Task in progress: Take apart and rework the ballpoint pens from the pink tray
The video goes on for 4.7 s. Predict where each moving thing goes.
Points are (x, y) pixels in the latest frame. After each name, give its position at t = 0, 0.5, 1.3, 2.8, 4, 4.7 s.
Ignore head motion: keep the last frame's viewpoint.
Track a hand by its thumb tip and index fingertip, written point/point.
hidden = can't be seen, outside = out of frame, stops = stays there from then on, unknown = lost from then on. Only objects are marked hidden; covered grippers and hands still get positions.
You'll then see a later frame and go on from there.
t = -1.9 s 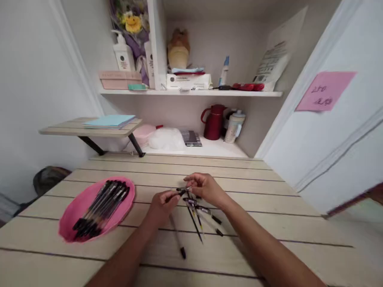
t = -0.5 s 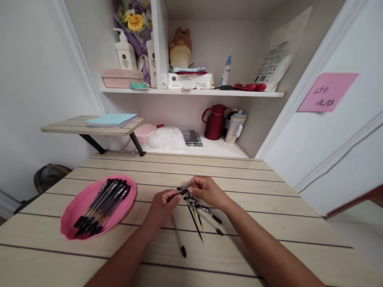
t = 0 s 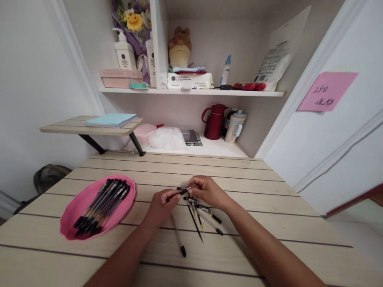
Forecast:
clear ballpoint pen with black grip: (178, 195) (177, 194) (177, 193) (177, 192) (165, 183) (100, 192)
clear pen cap with black clip: (190, 199) (190, 199) (190, 199) (192, 181) (175, 175) hidden
left hand: (179, 196)/(183, 194) (180, 196)/(183, 193) (179, 196)/(183, 193) (179, 196)/(182, 192) (168, 185)/(170, 180) (97, 193)/(97, 187)
right hand: (189, 192)/(187, 190) (187, 191)/(188, 190) (189, 191)/(189, 190) (189, 182)/(190, 184) (190, 180)/(189, 179) (199, 176)/(198, 177)

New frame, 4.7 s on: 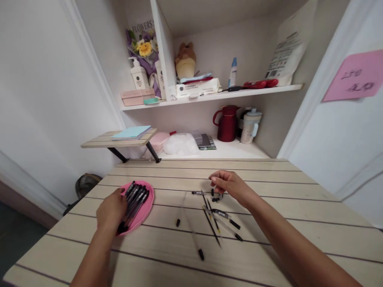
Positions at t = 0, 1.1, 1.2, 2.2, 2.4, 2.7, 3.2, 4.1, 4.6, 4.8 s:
clear pen barrel with black end: (181, 210) (182, 203) (181, 203) (186, 204) (186, 204) (188, 205) (189, 206) (190, 205) (191, 200) (190, 199)
clear pen barrel with black end: (193, 234) (193, 234) (193, 234) (193, 234) (193, 234) (193, 234) (190, 238) (183, 243) (188, 240) (189, 238)
clear pen barrel with black end: (228, 228) (228, 228) (228, 228) (231, 225) (231, 224) (225, 237) (217, 242) stops
thin black ink refill: (215, 220) (215, 220) (215, 220) (217, 215) (217, 214) (210, 191) (217, 174) (216, 175) (203, 184) (197, 189)
left hand: (124, 196)/(124, 191) (179, 205)/(182, 201) (180, 203)/(182, 199) (186, 204)/(188, 200) (186, 204)/(189, 200) (188, 205)/(190, 201) (192, 206)/(193, 202) (192, 207)/(193, 203) (192, 204)/(193, 197) (192, 202)/(193, 196)
right hand: (212, 179)/(212, 181) (210, 199)/(212, 200) (210, 201)/(212, 202) (210, 205)/(213, 204) (213, 198)/(214, 200) (212, 182)/(212, 186) (224, 169)/(224, 172) (222, 170)/(221, 173) (211, 177)/(211, 181) (203, 184)/(202, 188)

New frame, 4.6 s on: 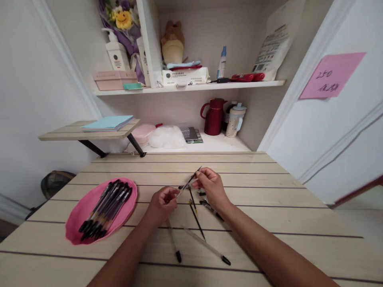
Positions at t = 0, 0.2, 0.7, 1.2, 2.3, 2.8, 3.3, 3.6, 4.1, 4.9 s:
clear pen barrel with black end: (177, 197) (176, 197) (172, 191) (165, 186) (175, 193) (177, 193) (177, 194) (176, 194) (177, 195) (171, 191)
clear pen barrel with black end: (173, 238) (174, 237) (177, 233) (182, 230) (180, 233) stops
thin black ink refill: (190, 180) (184, 185) (175, 179) (165, 175) (179, 184) (183, 185) hidden hidden hidden hidden
black rubber pen grip: hidden hidden hidden hidden (198, 178) (192, 171) (189, 177) (187, 179) (183, 184) (175, 178)
left hand: (178, 200)/(179, 194) (178, 199)/(179, 192) (173, 193)/(173, 187) (165, 190)/(165, 184) (176, 195)/(176, 190) (178, 197)/(178, 192) (179, 197)/(179, 192) (179, 197)/(179, 192) (179, 197)/(178, 192) (172, 191)/(174, 184)
right hand: (198, 172)/(198, 176) (190, 180)/(189, 184) (186, 190)/(185, 192) (194, 197)/(194, 198) (200, 182)/(196, 180) (194, 172)/(194, 168) (188, 179)/(188, 173) (188, 181)/(187, 179) (182, 187)/(187, 192) (205, 188)/(203, 190)

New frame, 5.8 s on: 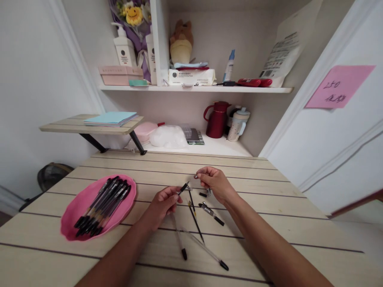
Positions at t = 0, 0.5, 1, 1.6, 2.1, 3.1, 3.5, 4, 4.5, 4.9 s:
small silver pen tip: (196, 176) (190, 182) (188, 184) (189, 188) (189, 186) (188, 188) (189, 186) (188, 185) (185, 182) (186, 183)
right hand: (198, 175)/(198, 174) (192, 181)/(192, 177) (189, 183)/(188, 184) (190, 183)/(193, 193) (190, 188)/(190, 190) (189, 188)/(190, 191) (190, 190)/(189, 190) (190, 190)/(189, 183) (207, 183)/(213, 192) (212, 194)/(219, 206)

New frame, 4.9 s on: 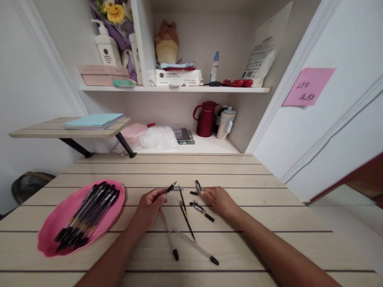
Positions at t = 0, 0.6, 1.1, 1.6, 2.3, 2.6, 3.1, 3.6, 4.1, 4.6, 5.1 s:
clear pen barrel with black end: (163, 194) (163, 195) (160, 197) (166, 206) (167, 202) (167, 201) (166, 200) (86, 180) (79, 207) hidden hidden
black rubber pen grip: (171, 188) (171, 188) (163, 182) (172, 188) (174, 190) hidden hidden hidden hidden hidden hidden
small silver pen tip: (175, 183) (176, 184) (165, 176) (174, 182) hidden hidden hidden hidden hidden hidden hidden
clear pen cap with black clip: (197, 207) (197, 207) (195, 202) (191, 176) (180, 179) (178, 183) (177, 184) (98, 163) (91, 191) hidden hidden
left hand: (167, 196)/(169, 191) (167, 196)/(170, 191) (162, 194)/(166, 188) (169, 200)/(172, 195) (171, 198)/(175, 199) (172, 199)/(174, 199) (170, 198)/(173, 197) (90, 182)/(93, 179) (79, 205)/(82, 204) (82, 198)/(82, 196) (167, 222)/(160, 229)
right hand: (202, 193)/(209, 204) (199, 201)/(202, 205) (198, 206)/(195, 201) (192, 175)/(191, 171) (179, 178)/(180, 175) (177, 186)/(176, 182) (175, 187)/(173, 181) (185, 176)/(184, 178) (186, 177)/(185, 179) (188, 177)/(188, 179) (189, 182)/(188, 184)

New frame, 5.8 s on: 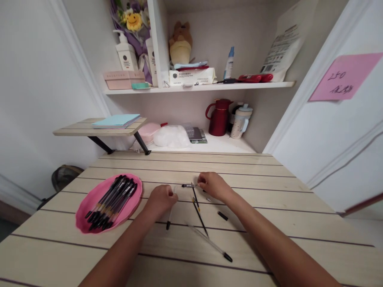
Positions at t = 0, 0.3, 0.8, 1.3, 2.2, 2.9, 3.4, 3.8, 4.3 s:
clear pen barrel with black end: (171, 207) (172, 204) (171, 200) (174, 202) (175, 209) (176, 201) stops
thin black ink refill: (196, 198) (196, 198) (194, 197) (200, 196) (196, 170) (198, 168) (198, 167) (197, 168) (185, 179)
clear pen cap with black clip: (187, 186) (186, 186) (176, 188) (176, 188) (176, 188) (176, 188) (176, 188) (176, 188) hidden
left hand: (175, 196)/(172, 202) (175, 193)/(172, 200) (172, 188)/(169, 196) (177, 191)/(175, 198) (184, 199)/(182, 200) (183, 197)/(180, 195) (183, 197)/(179, 195) (182, 196)/(179, 195) (181, 194)/(178, 193)
right hand: (201, 185)/(199, 185) (196, 188)/(191, 181) (190, 182)/(191, 183) (196, 184)/(197, 185) (201, 163)/(200, 162) (204, 162)/(202, 162) (206, 162)/(203, 161) (205, 163)/(203, 162) (189, 176)/(188, 175)

